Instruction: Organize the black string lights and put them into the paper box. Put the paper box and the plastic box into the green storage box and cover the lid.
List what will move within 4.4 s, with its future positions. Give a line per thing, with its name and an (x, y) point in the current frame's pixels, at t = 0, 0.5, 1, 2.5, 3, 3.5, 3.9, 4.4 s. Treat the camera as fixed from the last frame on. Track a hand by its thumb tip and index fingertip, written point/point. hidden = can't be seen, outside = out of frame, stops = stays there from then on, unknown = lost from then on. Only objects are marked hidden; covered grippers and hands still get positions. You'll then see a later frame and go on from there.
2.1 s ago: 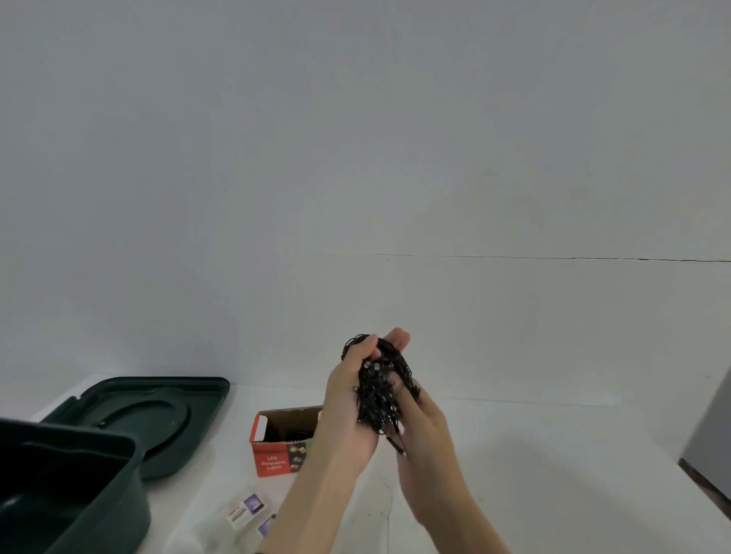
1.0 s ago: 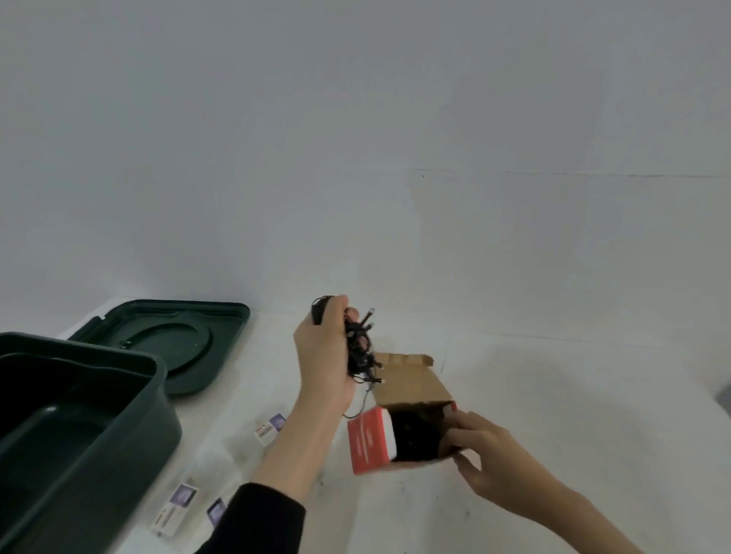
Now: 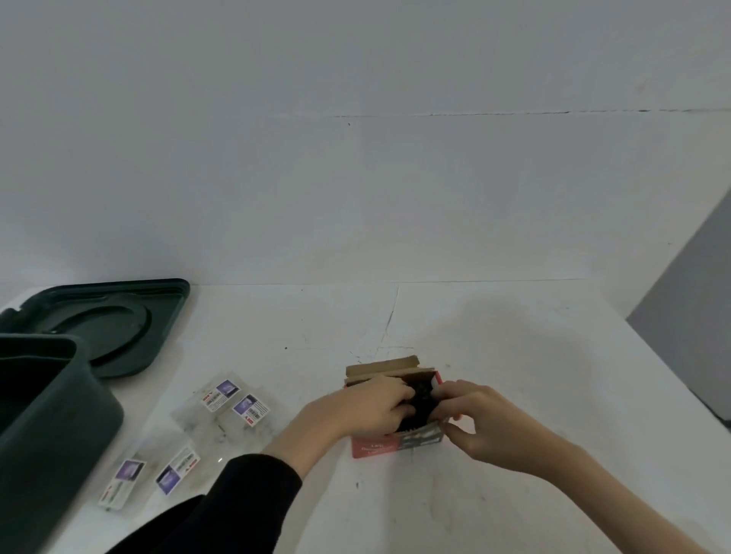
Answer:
black string lights: (419, 402) (404, 406) (383, 414) (398, 418) hidden hidden hidden hidden
red paper box: (395, 420) (393, 425) (393, 421) (397, 421) (397, 417) (398, 412) (346, 365) (242, 351)
green storage box: (46, 428) (46, 428) (46, 428) (46, 428) (46, 428) (46, 428) (46, 428) outside
left hand: (413, 404)/(402, 417) (409, 418)/(397, 417) (383, 413)/(382, 403) (389, 403)/(398, 381) (397, 436)/(400, 396) (388, 421)/(395, 403) (329, 380)/(334, 353) (78, 389)/(46, 348)
right hand: (443, 423)/(427, 429) (414, 404)/(406, 399) (404, 395)/(411, 411) (427, 410)/(409, 373) (426, 410)/(408, 391) (422, 422)/(409, 395) (367, 374)/(362, 351) (271, 351)/(267, 329)

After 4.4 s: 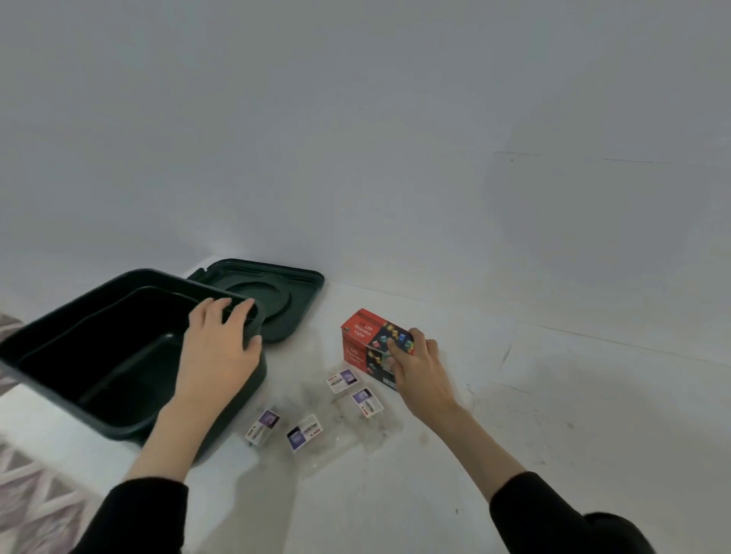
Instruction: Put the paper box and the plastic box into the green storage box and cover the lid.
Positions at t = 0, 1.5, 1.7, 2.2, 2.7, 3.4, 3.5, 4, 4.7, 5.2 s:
red paper box: (377, 347) (452, 368) (452, 368) (452, 368) (452, 368) (485, 235) (573, 264) (647, 416) (641, 408) (641, 408)
green storage box: (131, 360) (513, 297) (607, 366) (605, 420) (595, 412) stops
clear plastic box with purple label: (333, 384) (333, 384) (333, 384) (333, 384) (333, 384) (333, 384) (333, 384) (333, 384) (333, 384) (346, 352)
left hand: (253, 342)/(240, 305) (389, 345)/(402, 354) (445, 348)/(455, 346) (429, 370)/(455, 377) (387, 350)/(416, 295) (414, 274)/(428, 214) (476, 297)/(504, 227) (495, 353)/(488, 299) (353, 369)/(349, 337) (334, 372)/(339, 318)
right hand: (393, 355)/(390, 333) (569, 346)/(586, 329) (605, 412)/(636, 404) (586, 464)/(617, 461) (523, 377)/(533, 390) (533, 337)/(559, 283) (527, 334)/(573, 244) (590, 407)/(603, 358) (472, 356)/(485, 343) (476, 356)/(485, 338)

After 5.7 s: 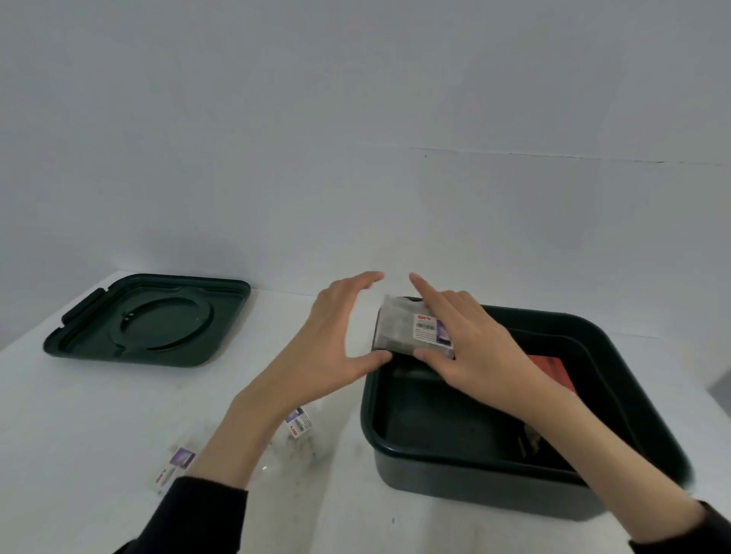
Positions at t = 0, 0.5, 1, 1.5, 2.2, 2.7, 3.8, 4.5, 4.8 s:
clear plastic box with purple label: (411, 328) (416, 384) (428, 394) (428, 394) (430, 391) (434, 384) (429, 390) stops
clear plastic box with purple label: (300, 433) (305, 430) (350, 322) (472, 311) (477, 360) (467, 388) (473, 391) stops
clear plastic box with purple label: (265, 459) (265, 459) (265, 459) (265, 459) (265, 459) hidden (291, 370) (460, 339) (469, 344)
left hand: (392, 345)/(386, 269) (315, 472)/(305, 382) (368, 359)/(348, 259) (481, 342)/(458, 275) (439, 365)/(449, 359) (432, 404)/(435, 397) (307, 399)/(298, 325) (467, 372)/(445, 300) (472, 339)/(453, 326)
right hand: (414, 346)/(411, 269) (425, 398)/(406, 357) (385, 308)/(377, 293) (477, 332)/(460, 309) (485, 373)/(478, 337) (485, 391)/(478, 368) (389, 351)/(383, 331) (477, 342)/(471, 310) (470, 309)/(467, 276)

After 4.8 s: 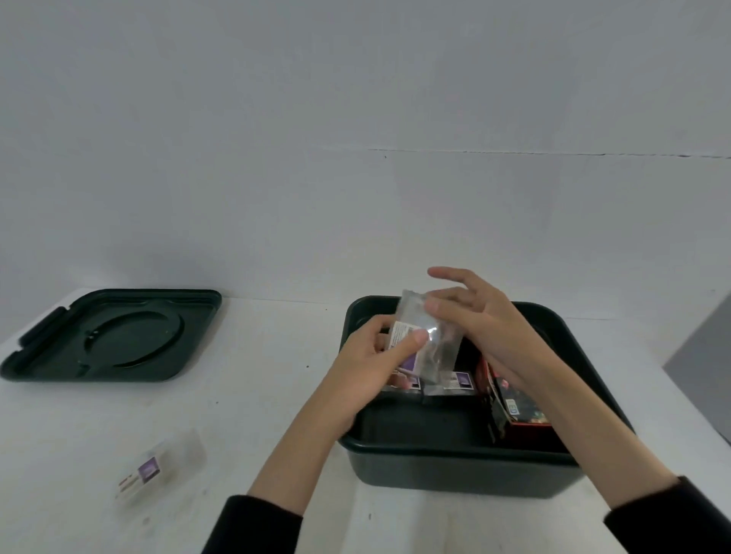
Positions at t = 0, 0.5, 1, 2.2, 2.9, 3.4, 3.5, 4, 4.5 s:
clear plastic box with purple label: (424, 336) (405, 323) (417, 330) (403, 323) (402, 341) (395, 347) (396, 357) (385, 414) (380, 417)
left hand: (430, 332)/(415, 320) (410, 325)/(404, 320) (425, 336)/(411, 317) (407, 327)/(393, 315) (400, 367)/(392, 299) (395, 373)/(384, 311) (393, 373)/(379, 302) (256, 375)/(246, 340) (163, 506)/(162, 436)
right hand: (427, 302)/(424, 271) (431, 317)/(431, 287) (436, 323)/(435, 289) (443, 326)/(426, 283) (405, 370)/(416, 282) (408, 373)/(400, 302) (406, 379)/(391, 322) (405, 425)/(367, 391) (384, 433)/(358, 387)

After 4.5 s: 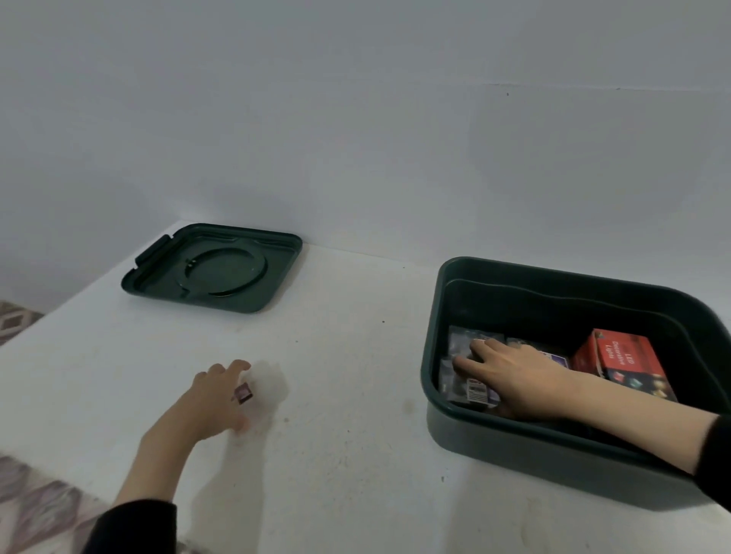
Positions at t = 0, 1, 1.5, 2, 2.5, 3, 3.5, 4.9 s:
green storage box lid: (216, 266) (216, 266) (216, 266) (216, 266) (224, 277) (248, 287) (420, 71) (555, 399)
clear plastic box with purple label: (469, 385) (444, 406) (430, 417) (430, 417) (430, 417) (430, 417) (430, 417) hidden
clear plastic box with purple label: (248, 392) (563, 402) (529, 420) (529, 420) (529, 420) (529, 420) (529, 420) hidden
left hand: (250, 424)/(250, 362) (549, 383)/(568, 354) (559, 364)/(564, 319) (320, 286)/(302, 257) (288, 316)/(284, 297) (319, 277)/(311, 276) (238, 1)/outside (404, 338)/(390, 326)
right hand: (465, 402)/(440, 350) (605, 288)/(602, 285) (579, 306)/(575, 297) (429, 346)/(436, 304) (397, 363)/(404, 320) (387, 364)/(403, 321) (677, 176)/(691, 155) (681, 383)/(666, 360)

